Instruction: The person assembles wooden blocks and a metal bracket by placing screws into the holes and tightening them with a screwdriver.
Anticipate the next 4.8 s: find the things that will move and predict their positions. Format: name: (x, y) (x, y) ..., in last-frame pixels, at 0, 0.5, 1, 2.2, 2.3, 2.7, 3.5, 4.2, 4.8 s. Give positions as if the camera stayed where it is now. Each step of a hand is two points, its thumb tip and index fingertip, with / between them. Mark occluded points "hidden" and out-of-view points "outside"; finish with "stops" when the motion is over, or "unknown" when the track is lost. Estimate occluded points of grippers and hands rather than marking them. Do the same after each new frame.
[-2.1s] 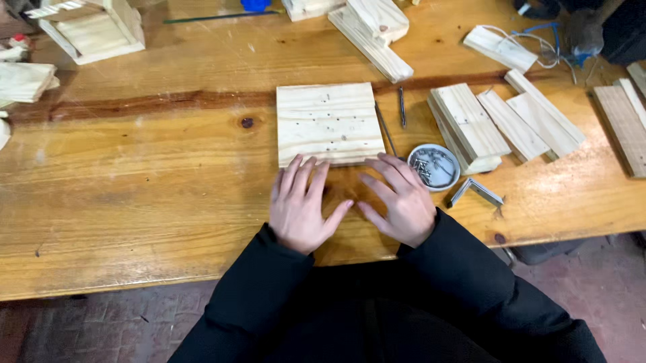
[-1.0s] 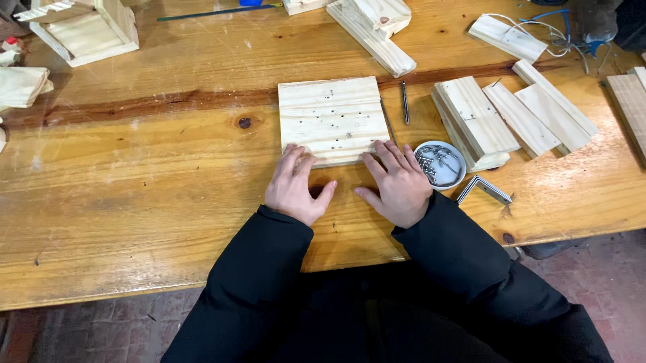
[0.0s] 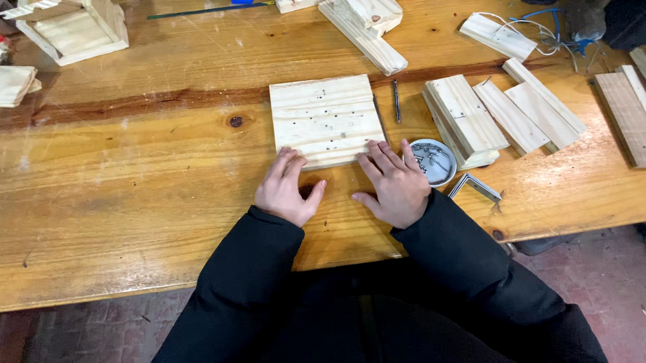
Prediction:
small wooden block with two holes: (467, 113) (467, 113) (467, 113) (455, 125) (432, 160) (355, 203) (367, 192) stops
left hand: (324, 184)/(306, 165) (321, 183)/(304, 164) (320, 183)/(305, 168) (427, 173)/(423, 132) (411, 178)/(403, 123) (338, 233)/(332, 186) (379, 230)/(368, 194) (453, 246)/(457, 213) (449, 245)/(454, 212)
right hand: (350, 196)/(358, 156) (338, 214)/(356, 170) (341, 221)/(360, 176) (453, 164)/(491, 130) (433, 190)/(457, 149) (384, 223)/(382, 178) (433, 202)/(439, 180) (498, 204)/(500, 194) (495, 206)/(500, 196)

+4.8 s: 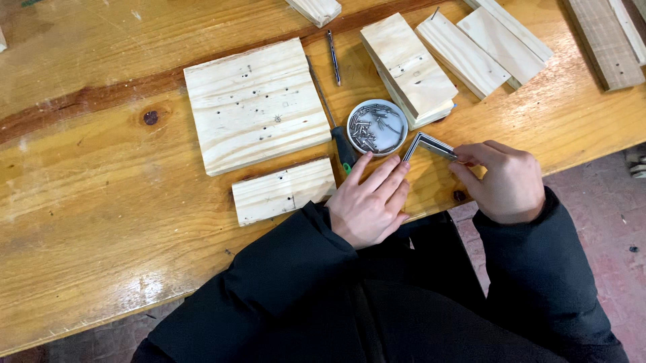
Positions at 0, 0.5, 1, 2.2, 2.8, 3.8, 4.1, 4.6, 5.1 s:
small wooden block with two holes: (285, 192) (285, 192) (285, 192) (288, 221) (290, 209) (299, 198) stops
metal L-bracket: (423, 138) (421, 139) (311, 167) (300, 197) (286, 182) (301, 189) stops
left hand: (408, 217)/(408, 181) (397, 212)/(395, 172) (294, 179)/(302, 166) (284, 227)/(284, 197) (289, 224)/(276, 183) (285, 207)/(278, 187) (278, 204)/(279, 195) stops
right hand: (454, 164)/(458, 152) (463, 164)/(455, 162) (350, 179)/(347, 171) (322, 198)/(317, 190) (304, 179)/(302, 170) (318, 187)/(320, 181) (320, 187)/(324, 184) stops

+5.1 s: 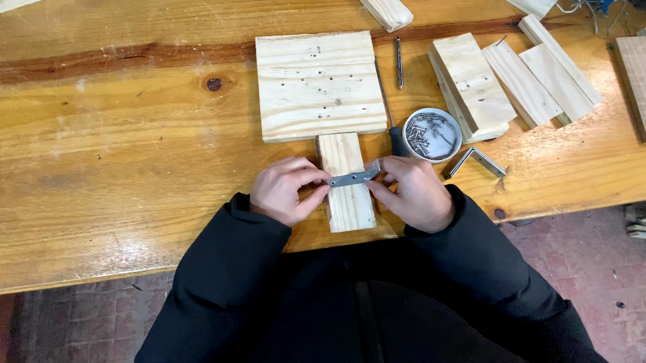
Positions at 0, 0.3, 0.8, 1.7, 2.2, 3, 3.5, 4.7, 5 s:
small silver screw: hidden hidden hidden (404, 143) (352, 178) (361, 163) (353, 173) stops
left hand: (326, 187)/(329, 181) (324, 178)/(327, 176) (349, 144)/(345, 150) (352, 172)/(348, 159) (351, 173)/(359, 165) (341, 176)/(335, 177) (338, 184)/(334, 181) stops
right hand: (372, 182)/(374, 177) (412, 168)/(407, 146) (422, 139)/(414, 132) (408, 139)/(404, 138) (356, 174)/(347, 176) (365, 159)/(363, 145) (362, 176)/(352, 126) (354, 179)/(346, 134) (355, 180)/(341, 135)

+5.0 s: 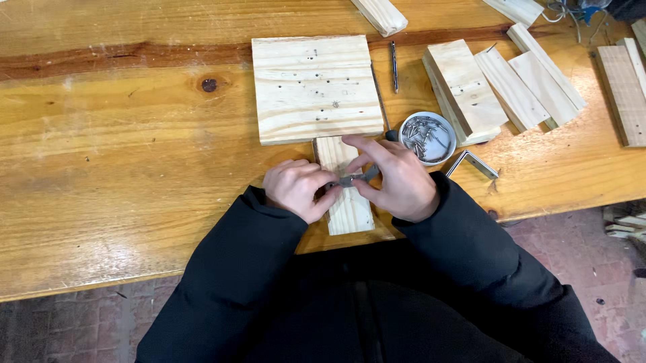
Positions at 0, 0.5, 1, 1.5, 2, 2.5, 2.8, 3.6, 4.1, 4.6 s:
green and black screwdriver: (390, 130) (390, 130) (390, 130) (423, 119) (445, 142) (429, 136) (414, 134) (404, 120) (403, 122) (403, 133)
left hand: (338, 188)/(335, 181) (338, 186)/(335, 181) (347, 194)/(342, 186) (346, 190)/(345, 182) (348, 188)/(350, 181) stops
right hand: (355, 182)/(342, 137) (351, 180)/(350, 136) (388, 174)/(402, 151) (438, 140)/(451, 119) (511, 141)/(510, 98) (488, 111)/(473, 80) (465, 108)/(448, 76) (410, 96)/(456, 42) (399, 105)/(457, 51) (396, 117)/(455, 78)

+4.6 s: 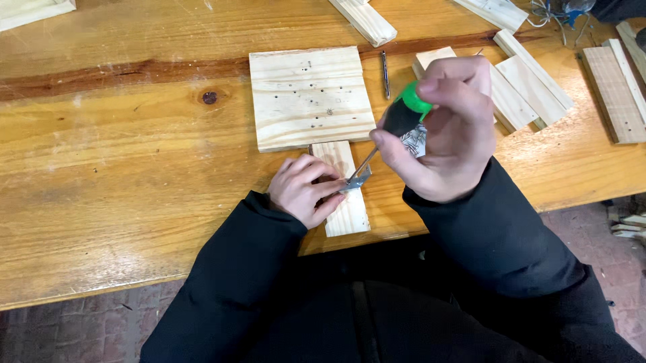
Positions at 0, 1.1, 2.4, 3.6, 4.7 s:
green and black screwdriver: (385, 136) (374, 135) (372, 133) (375, 128) (373, 135)
left hand: (343, 193)/(347, 185) (338, 193)/(331, 177) (340, 228)/(333, 175) (339, 226)/(332, 175) (341, 213)/(332, 175)
right hand: (379, 122)/(426, 84) (392, 131)/(398, 75) (394, 123)/(402, 69) (387, 112)/(414, 70) (371, 130)/(405, 73)

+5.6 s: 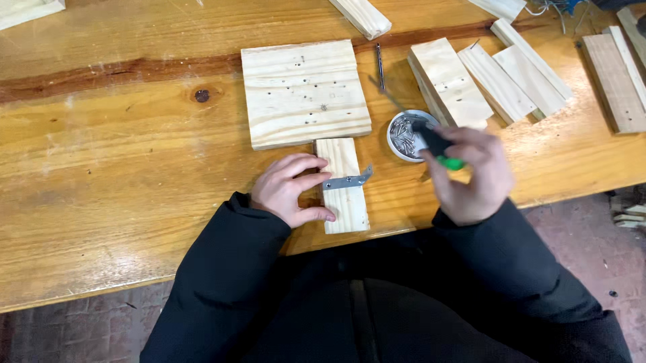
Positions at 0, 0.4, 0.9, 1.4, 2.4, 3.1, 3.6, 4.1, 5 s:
green and black screwdriver: (416, 123) (393, 150) (388, 153) (388, 153) (388, 153) (388, 153) (388, 153) (395, 137) (411, 149)
small silver screw: hidden hidden hidden hidden (340, 180) (339, 181) (344, 182) (344, 182) (355, 176)
left hand: (336, 221)/(329, 177) (343, 219)/(333, 176) (351, 215)/(340, 173) (353, 216)/(343, 174) (346, 203)/(337, 180) (344, 202)/(336, 180) (342, 195)/(336, 179) (337, 190)/(340, 185) (341, 192)/(343, 184)
right hand: (420, 151)/(452, 152) (394, 175)/(413, 171) (400, 160)/(411, 158) (397, 132)/(397, 128) (345, 170)/(349, 179) (337, 175)/(348, 177) (395, 167)/(395, 159) (401, 167)/(409, 147) (441, 140)/(494, 90)

